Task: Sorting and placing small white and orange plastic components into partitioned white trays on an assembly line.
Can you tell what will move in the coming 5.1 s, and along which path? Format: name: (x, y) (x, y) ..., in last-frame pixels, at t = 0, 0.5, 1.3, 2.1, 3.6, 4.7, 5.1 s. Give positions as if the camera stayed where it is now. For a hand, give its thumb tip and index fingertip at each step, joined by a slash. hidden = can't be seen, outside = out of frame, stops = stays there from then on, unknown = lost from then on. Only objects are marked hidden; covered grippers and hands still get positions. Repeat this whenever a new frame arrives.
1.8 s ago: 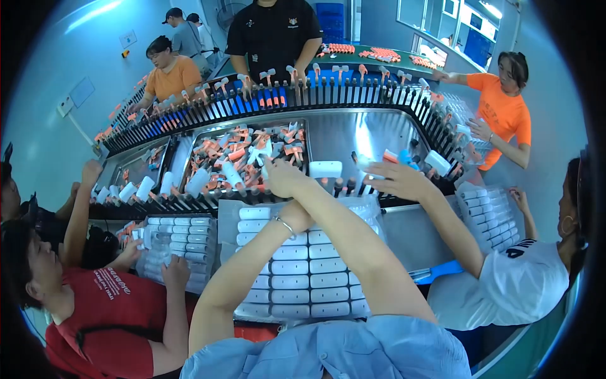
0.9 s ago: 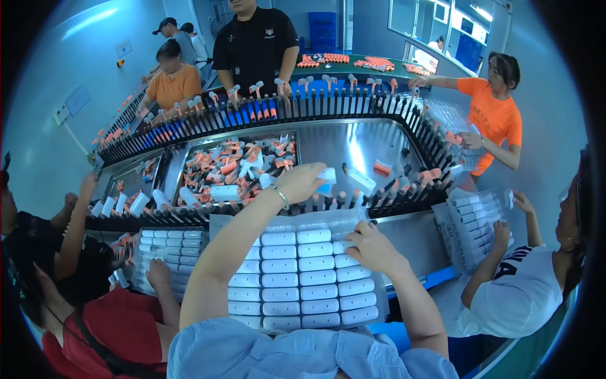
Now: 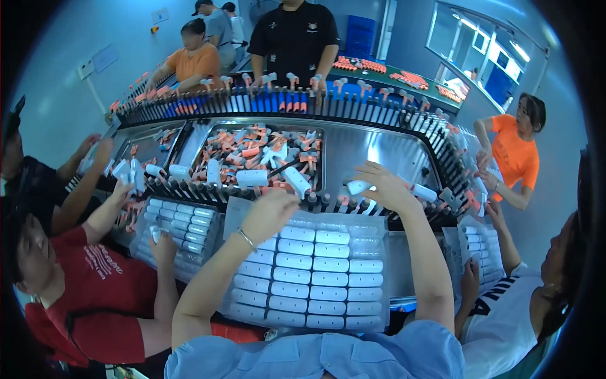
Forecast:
white plastic shell: (358, 187) (289, 178) hidden hidden hidden hidden hidden
white plastic shell: (332, 237) (332, 237) (348, 229) (387, 235) hidden hidden hidden
white plastic shell: (297, 233) (301, 234) (359, 190) hidden hidden hidden hidden
white plastic shell: (294, 262) (294, 262) (294, 262) (337, 250) (374, 204) hidden hidden
white plastic shell: (365, 267) (365, 267) (365, 267) (365, 267) (368, 267) (380, 238) (396, 197)
white plastic shell: hidden hidden hidden hidden hidden (283, 171) (244, 179)
left hand: (292, 209)/(293, 199) (305, 239)/(302, 229) (359, 197)/(359, 182) (318, 254)/(316, 245) (358, 202)/(350, 198) (298, 200)/(292, 181) (301, 241)/(304, 231)
right hand: (363, 193)/(356, 178) (297, 194)/(293, 172) (353, 228)/(357, 219) (382, 241)/(391, 225) (361, 262)/(362, 251) (384, 234)/(385, 224) (392, 189)/(399, 187)

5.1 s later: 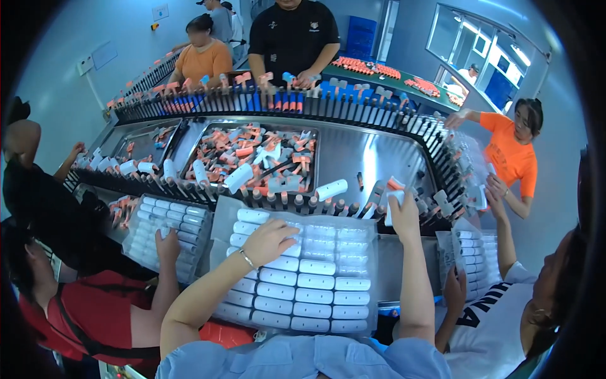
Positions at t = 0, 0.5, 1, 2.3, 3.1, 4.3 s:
white plastic shell: (394, 204) (326, 184) hidden hidden hidden hidden
white plastic shell: (289, 234) (290, 246) (326, 188) hidden hidden hidden
white plastic shell: (352, 283) (352, 283) (347, 282) (387, 184) hidden hidden
white plastic shell: hidden hidden hidden (261, 239) (325, 211) (325, 183)
white plastic shell: hidden hidden (316, 266) (316, 266) (319, 257) (412, 223)
left hand: (293, 243)/(297, 233) (293, 250)/(292, 237) (329, 200)/(338, 182) (269, 230)/(273, 220) (331, 218)/(324, 203) (326, 190)/(321, 175)
right hand: (390, 195)/(398, 193) (330, 196)/(338, 173) (346, 290)/(348, 278) (371, 185)/(380, 178) (324, 267)/(328, 253) (408, 230)/(415, 216)

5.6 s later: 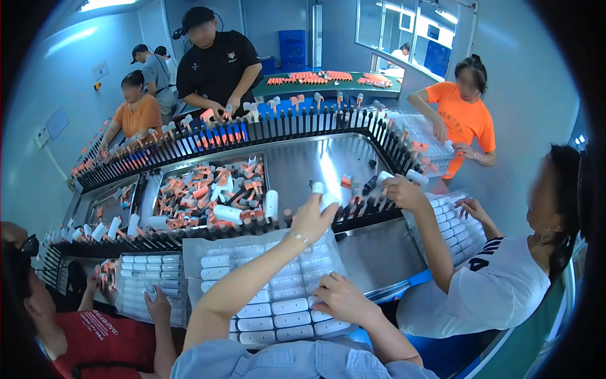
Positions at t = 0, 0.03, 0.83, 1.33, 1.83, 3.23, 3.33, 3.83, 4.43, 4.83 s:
white plastic shell: (329, 201) (331, 197) (274, 198) hidden hidden hidden hidden hidden hidden hidden
white plastic shell: (320, 301) (321, 300) (292, 272) (365, 233) (345, 181) hidden hidden hidden hidden hidden
white plastic shell: hidden hidden hidden (269, 289) (269, 289) (274, 195) (266, 194) (220, 198) hidden hidden
white plastic shell: hidden hidden hidden (326, 312) (326, 312) (296, 305) (296, 306) (296, 296) (314, 277) (338, 249)
left hand: (332, 211)/(320, 201) (335, 202)/(323, 195) (286, 207)/(273, 197) (267, 278)/(262, 253) (278, 273)/(275, 249) (275, 204)/(264, 196) (266, 202)/(254, 197) (221, 206)/(208, 202) (258, 263)/(257, 253) (271, 287)/(271, 275)
right hand: (318, 308)/(319, 298) (318, 307)/(319, 296) (291, 280)/(295, 262) (362, 231)/(367, 222) (344, 180)/(351, 180) (301, 309)/(300, 298) (301, 309)/(301, 298) (303, 296)/(300, 286) (311, 282)/(314, 267) (331, 253)/(338, 241)

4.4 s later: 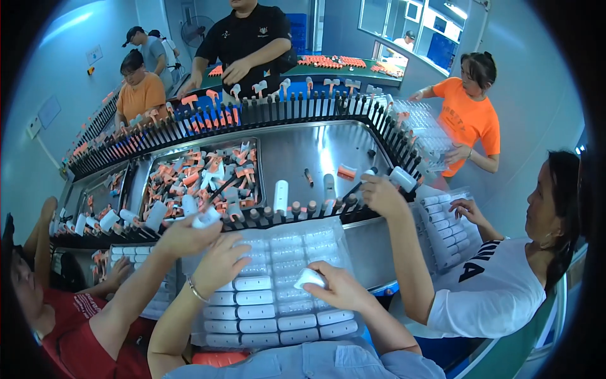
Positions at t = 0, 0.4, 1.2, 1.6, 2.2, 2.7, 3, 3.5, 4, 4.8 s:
white plastic shell: (310, 280) (338, 250) (347, 180) hidden hidden hidden hidden hidden hidden hidden
white plastic shell: (253, 283) (258, 281) (257, 240) (331, 186) (301, 188) (247, 194) (212, 193) hidden hidden hidden
white plastic shell: (335, 316) (335, 316) (335, 316) (320, 318) (347, 278) (333, 178) (290, 186) (249, 200) (249, 200) hidden
white plastic shell: (255, 298) (255, 298) (255, 298) (255, 298) (255, 298) (255, 298) (255, 298) (259, 296) (264, 281) (269, 190)
white plastic shell: (338, 330) (338, 330) (338, 330) (338, 330) (338, 330) (338, 330) (338, 330) (331, 330) (329, 329) (353, 250)
left hand: (249, 262)/(248, 250) (262, 288)/(263, 275) (267, 250)/(262, 230) (326, 199)/(340, 185) (306, 196)/(302, 186) (254, 198)/(241, 193) (218, 201)/(205, 191) (265, 307)/(265, 295) (265, 281)/(259, 265) (277, 197)/(263, 191)
right hand: (307, 286)/(310, 269) (330, 256)/(338, 242) (343, 191)/(352, 173) (320, 318)/(321, 311) (353, 271)/(351, 261) (329, 186)/(339, 175) (288, 193)/(293, 175) (319, 323)/(321, 316) (332, 337)/(326, 325) (353, 255)/(356, 239)

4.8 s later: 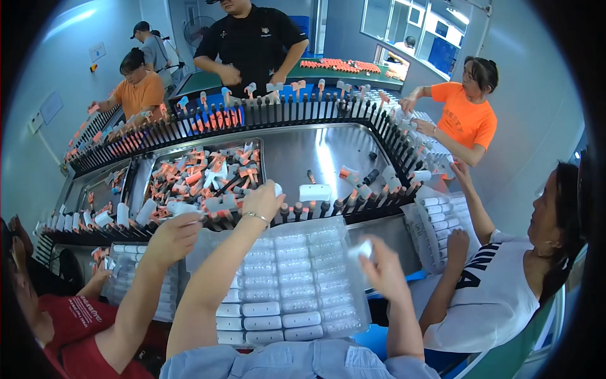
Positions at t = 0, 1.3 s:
white plastic shell: (361, 251) (270, 189)
left hand: (284, 197)/(270, 190) (268, 312)/(265, 301)
right hand: (362, 256)/(365, 240) (274, 201)/(276, 178)

